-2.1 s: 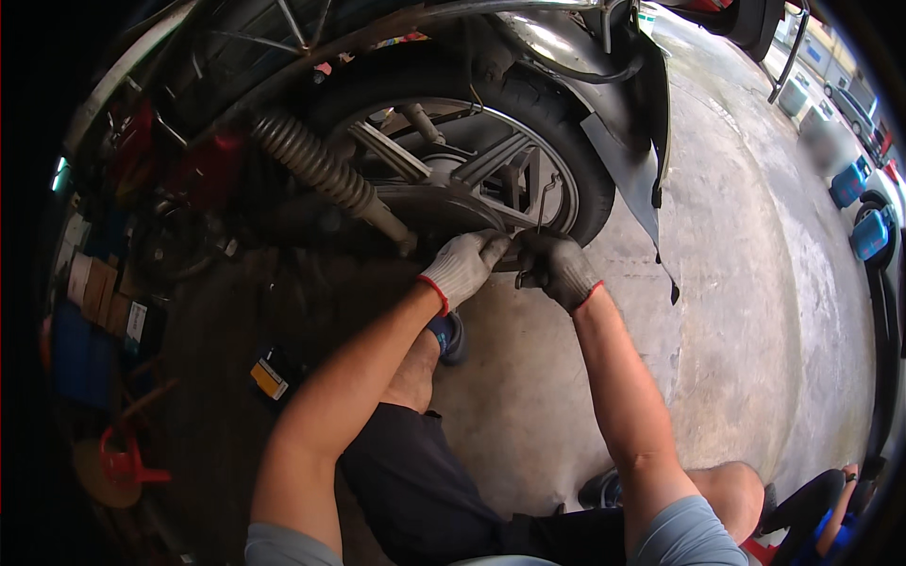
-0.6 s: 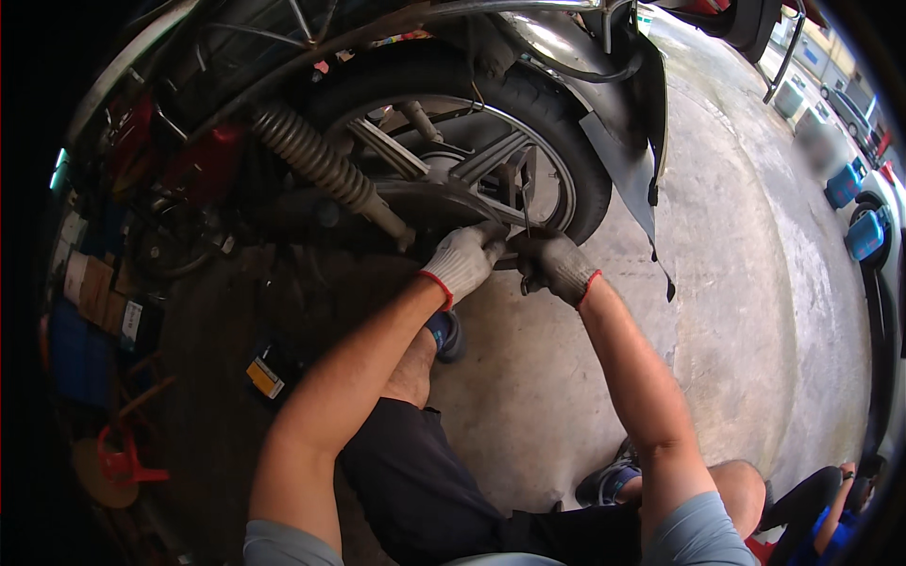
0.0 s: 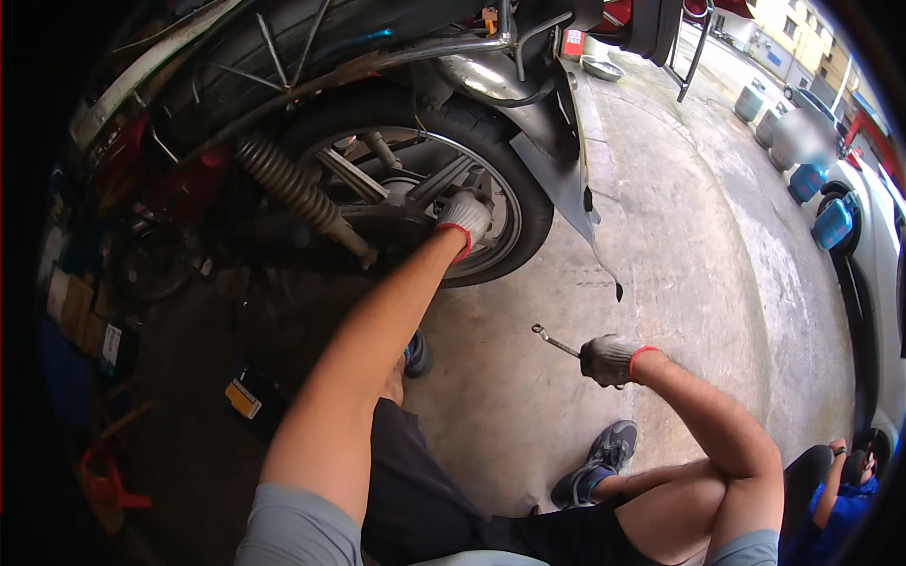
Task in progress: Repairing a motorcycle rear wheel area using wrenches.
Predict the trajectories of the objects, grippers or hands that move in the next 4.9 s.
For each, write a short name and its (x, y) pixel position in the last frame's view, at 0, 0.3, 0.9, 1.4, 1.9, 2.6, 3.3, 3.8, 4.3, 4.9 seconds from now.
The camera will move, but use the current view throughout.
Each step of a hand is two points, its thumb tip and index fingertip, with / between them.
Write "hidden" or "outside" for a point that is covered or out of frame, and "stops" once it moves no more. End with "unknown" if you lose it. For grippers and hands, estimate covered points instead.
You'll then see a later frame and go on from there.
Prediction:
metal ring wrench: (563, 347) (556, 372) (556, 379) (557, 381) stops
left hand: (493, 200)/(488, 200) (500, 197)/(504, 190) (504, 192)/(502, 190) (502, 191)/(501, 187) (499, 190)/(504, 187) (496, 189)/(500, 190) (490, 206)/(490, 197) stops
right hand: (593, 373)/(598, 373) (590, 393)/(595, 396) (583, 402)/(590, 406) (585, 401)/(588, 406) (584, 403)/(584, 407) (583, 406)/(589, 411) stops

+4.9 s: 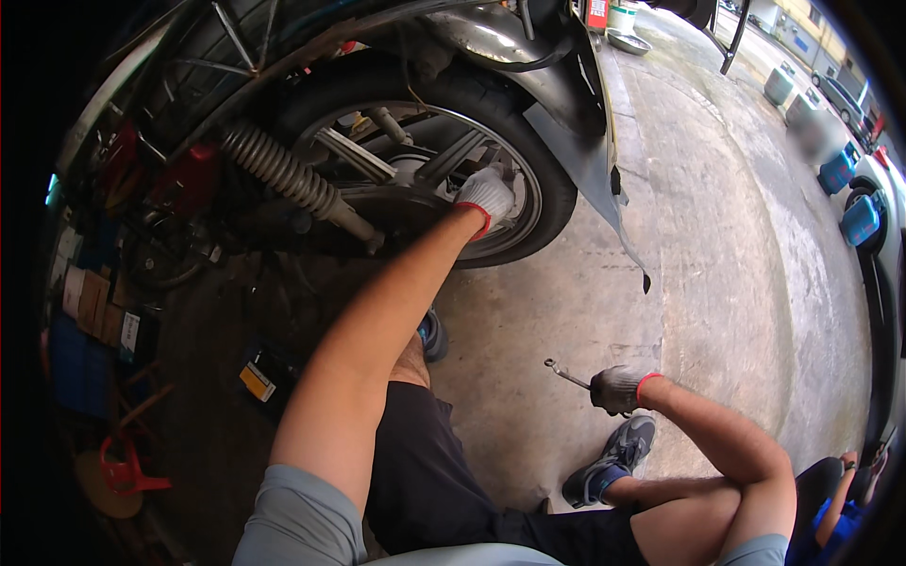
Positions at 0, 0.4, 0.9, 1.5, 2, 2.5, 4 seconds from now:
left hand: (510, 187)/(509, 179) (507, 183)/(509, 174) (506, 180)/(513, 172) (512, 168)/(516, 173) (518, 163)/(525, 167) stops

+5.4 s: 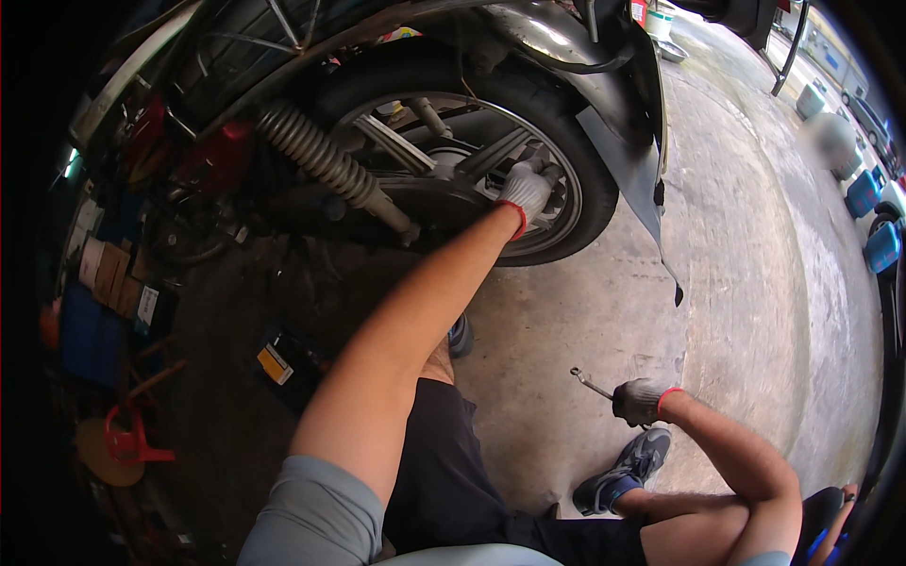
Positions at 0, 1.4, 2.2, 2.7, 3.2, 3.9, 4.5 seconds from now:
metal ring wrench: (597, 389) (595, 389) (598, 377) (632, 380) (628, 381) (531, 385) (460, 383)
blue plastic tool tray: (287, 364) (287, 364) (287, 364) (287, 364) (287, 364) (287, 379) (293, 403)
small metal nut: hidden hidden hidden hidden (385, 404) (394, 398) (403, 394)
left hand: (556, 170)/(560, 172) (559, 170)/(562, 171) (481, 207)/(484, 195) (409, 407)/(406, 409) (390, 400)/(387, 405) (338, 421)/(331, 414) (408, 444)/(396, 424)
right hand: (621, 416)/(627, 420) (619, 414)/(629, 421) (624, 406)/(634, 413) (652, 413)/(658, 408) (634, 399)/(643, 404) (566, 418)/(570, 414) (473, 421)/(479, 418)

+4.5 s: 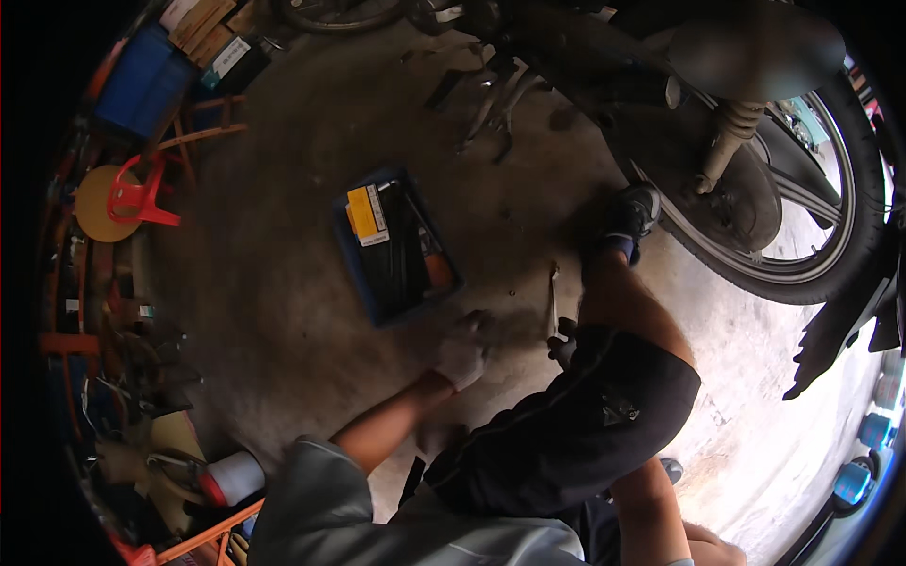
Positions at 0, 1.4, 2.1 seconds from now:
metal ring wrench: (553, 307) (533, 252) (537, 254)
left hand: (484, 345)/(483, 318) (530, 295)/(538, 279) (410, 270)/(390, 256)
right hand: (555, 356)/(558, 355) (584, 431)/(587, 425) (583, 420)/(586, 414)

